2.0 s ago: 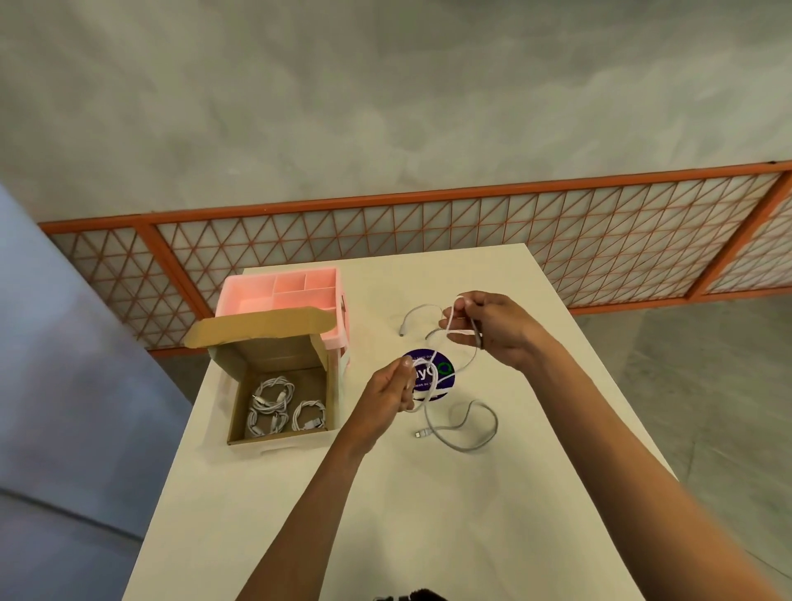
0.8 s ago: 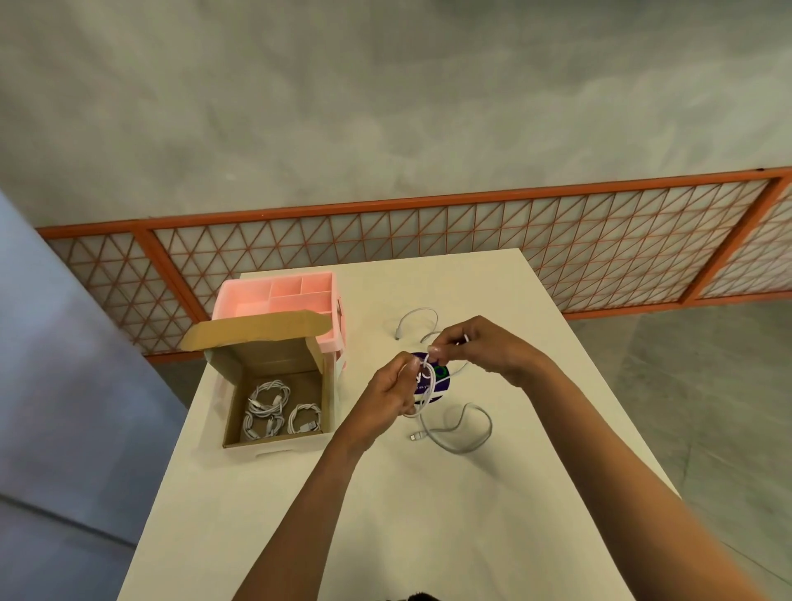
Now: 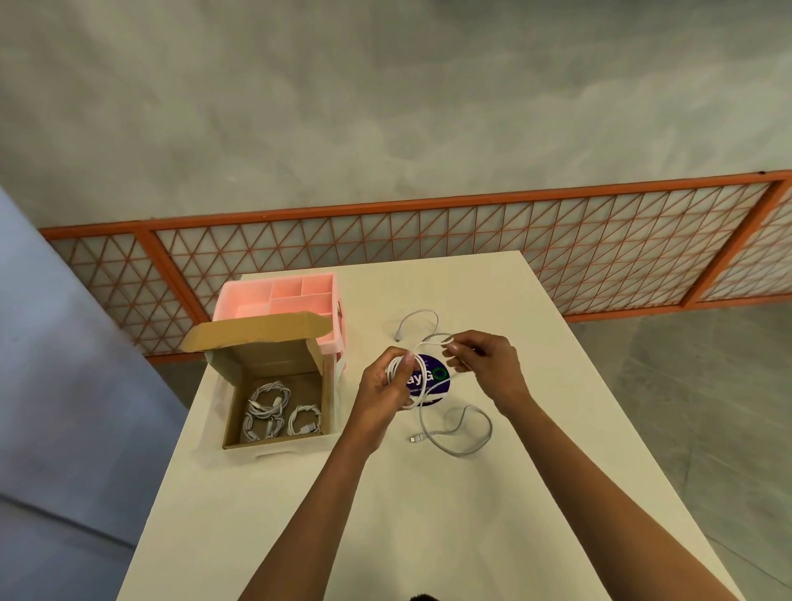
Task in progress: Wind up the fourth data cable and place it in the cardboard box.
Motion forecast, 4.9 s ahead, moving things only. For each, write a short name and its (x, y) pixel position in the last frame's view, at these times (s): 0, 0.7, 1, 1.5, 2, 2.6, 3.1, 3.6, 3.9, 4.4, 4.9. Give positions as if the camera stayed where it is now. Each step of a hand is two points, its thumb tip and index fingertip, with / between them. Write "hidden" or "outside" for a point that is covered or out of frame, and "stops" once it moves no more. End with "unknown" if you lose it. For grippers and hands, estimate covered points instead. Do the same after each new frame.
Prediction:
white data cable: (410, 375) (405, 379) (405, 378) (403, 380) (403, 372) (413, 369) (412, 369) (410, 370) (403, 368) (393, 364) (384, 366)
left hand: (413, 353)/(422, 362) (407, 357)/(416, 367) (407, 355)/(415, 366) (404, 362)/(408, 372) (398, 351)/(406, 366) (388, 354)/(391, 367) (420, 357)/(420, 350) (417, 353)/(419, 347) (407, 349)/(407, 342) (398, 344)/(392, 336) (387, 355)/(382, 347)
right hand: (455, 348)/(447, 348) (422, 367)/(412, 372) (404, 388)/(398, 382) (416, 361)/(410, 367) (454, 321)/(445, 326) (463, 319)/(452, 317) (467, 320)/(457, 321) (415, 367)/(416, 361) (418, 354)/(404, 367) (414, 375)/(410, 372) (423, 361)/(411, 361)

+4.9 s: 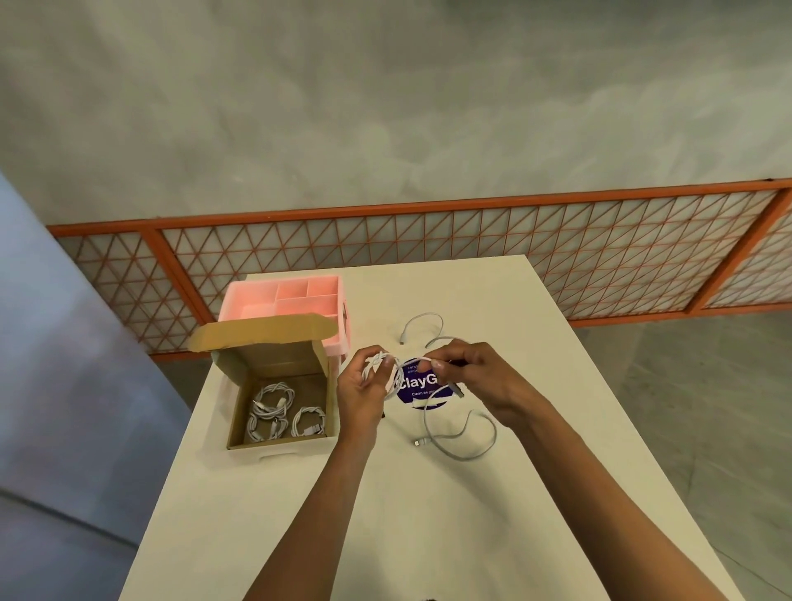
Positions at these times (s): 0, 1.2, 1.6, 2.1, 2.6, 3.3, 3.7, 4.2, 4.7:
white data cable: (390, 369) (425, 380) (419, 375) (414, 374) (407, 373) (397, 372) (399, 369) (414, 364) (411, 371)
left hand: (393, 358)/(388, 350) (421, 357)/(417, 366) (430, 361)/(431, 357) (425, 361)/(424, 357) (417, 359)/(411, 360) (402, 361)/(401, 358) (414, 363)/(406, 356) (428, 350)/(419, 347) (429, 363)/(417, 359)
right hand: (430, 365)/(418, 365) (467, 341)/(457, 344) (464, 347)/(451, 345) (427, 371)/(425, 362) (418, 385)/(410, 373) (440, 370)/(431, 371) (445, 361)/(441, 370) (442, 357)/(433, 358) (423, 370)/(422, 366)

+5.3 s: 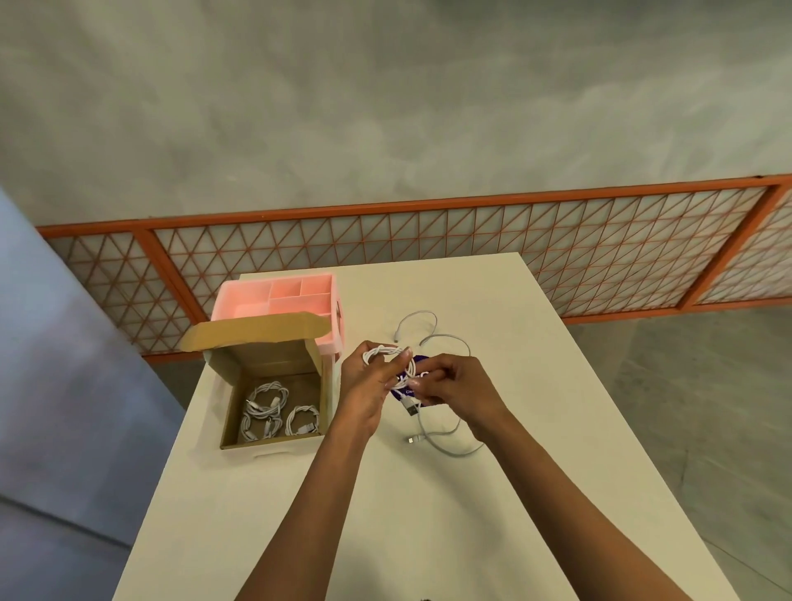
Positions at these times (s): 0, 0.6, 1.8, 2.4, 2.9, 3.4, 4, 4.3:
white data cable: (395, 367) (395, 360) (406, 362) (417, 366) (422, 368) (419, 368) stops
left hand: (410, 355)/(395, 353) (410, 343)/(392, 341) (406, 351)/(419, 345) (410, 359)/(411, 378) (419, 366)/(422, 372) (413, 366)/(417, 374) (406, 367)/(414, 372) (404, 370)/(419, 371)
right hand: (408, 386)/(413, 375) (398, 396)/(405, 383) (416, 383)/(404, 380) (424, 373)/(425, 369) (429, 383)/(424, 377) (424, 378)/(414, 368) (425, 383)/(421, 368) (422, 386)/(419, 379)

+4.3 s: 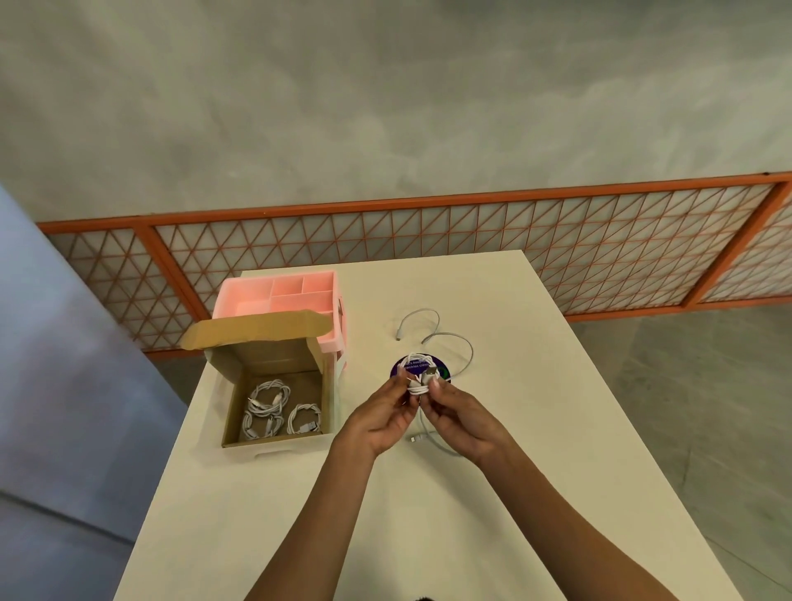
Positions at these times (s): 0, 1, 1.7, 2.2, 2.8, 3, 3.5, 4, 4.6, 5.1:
white data cable: (420, 373) (412, 374) (414, 377) (407, 381) (405, 382) (409, 386) (395, 389) (315, 400) (292, 385) (297, 387)
left hand: (406, 369)/(422, 371) (395, 367)/(407, 371) (396, 370)/(407, 374) (391, 366)/(399, 372) (389, 369)/(400, 375) (391, 371)/(403, 377) (378, 374)/(388, 379) (298, 402)/(301, 399) (275, 387)/(276, 382) (280, 388)/(280, 386)
right hand: (424, 385)/(421, 379) (423, 373)/(413, 367) (413, 372)/(406, 376) (410, 387)/(406, 381) (418, 399)/(406, 385) (413, 398)/(407, 386) (407, 379)/(395, 389) (343, 392)/(332, 394) (301, 398)/(287, 398) (305, 397)/(292, 399)

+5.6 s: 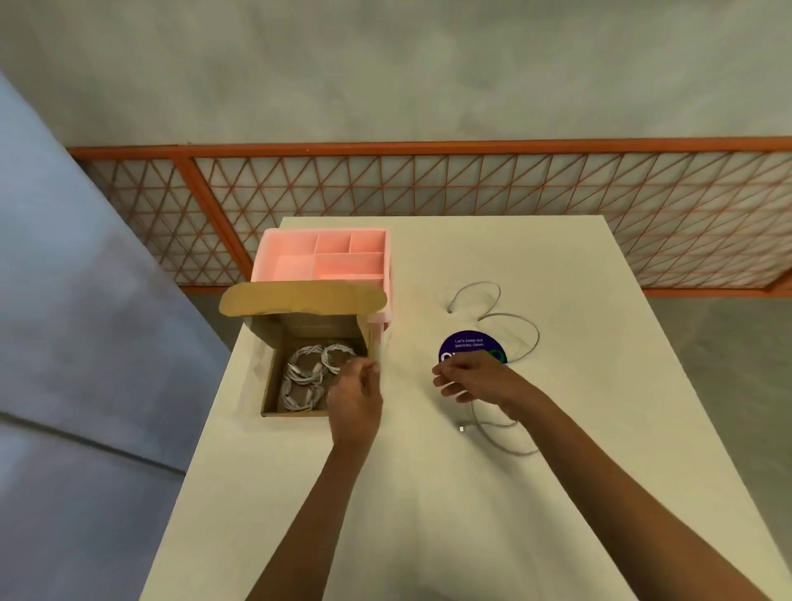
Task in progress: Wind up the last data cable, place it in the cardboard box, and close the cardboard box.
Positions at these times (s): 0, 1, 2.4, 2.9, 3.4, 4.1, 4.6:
light grey data cable: (511, 362) (492, 374) (482, 329) (474, 324) (487, 297) (483, 350) (489, 352)
left hand: (372, 363)/(374, 366) (510, 440)/(505, 436) (507, 367)/(514, 396) (431, 295)/(456, 310) (432, 320)/(452, 338) (443, 328)/(454, 309) (476, 355)/(529, 360)
right hand: (445, 369)/(433, 375) (535, 428)/(529, 427) (512, 332)/(504, 324) (496, 347)/(498, 378) (538, 297)/(525, 312) (476, 383)/(487, 411) (494, 314)/(491, 325)

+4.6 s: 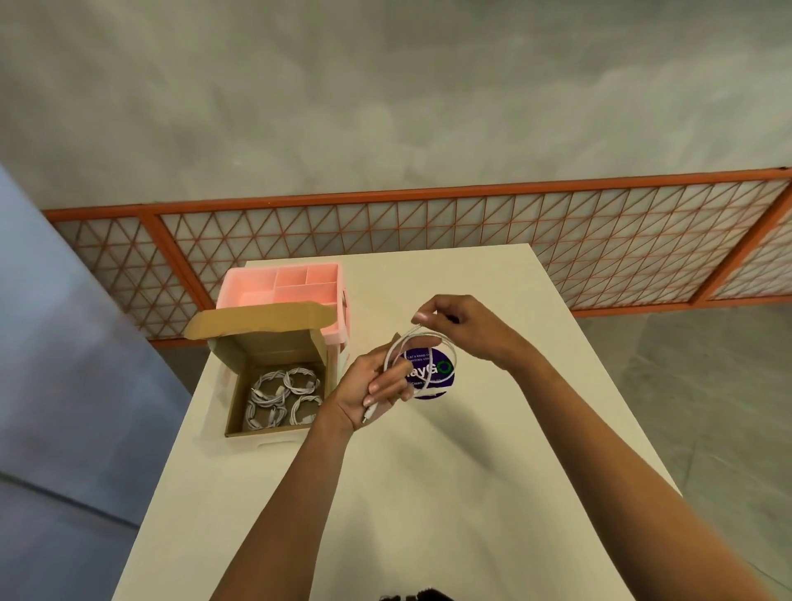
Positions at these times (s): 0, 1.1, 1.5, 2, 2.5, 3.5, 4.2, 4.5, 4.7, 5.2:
light grey data cable: (421, 351) (428, 351) (419, 340) (410, 358) (422, 373) (433, 378) (428, 367) (428, 363) (428, 362) (414, 355)
left hand: (404, 348)/(442, 344) (401, 339)/(420, 351) (394, 323)/(422, 315) (392, 323)/(401, 308) (415, 346)/(422, 329) (421, 354)/(420, 374) (411, 341)/(415, 360) (404, 336)/(413, 354) (394, 331)/(414, 349) (388, 327)/(424, 319)
right hand: (414, 313)/(416, 324) (439, 304)/(445, 334) (438, 324)/(439, 346) (421, 380)/(428, 403) (431, 347)/(432, 350) (443, 317)/(442, 345) (422, 358)/(418, 364) (437, 340)/(436, 354) (430, 346)/(433, 364) (447, 328)/(440, 354)

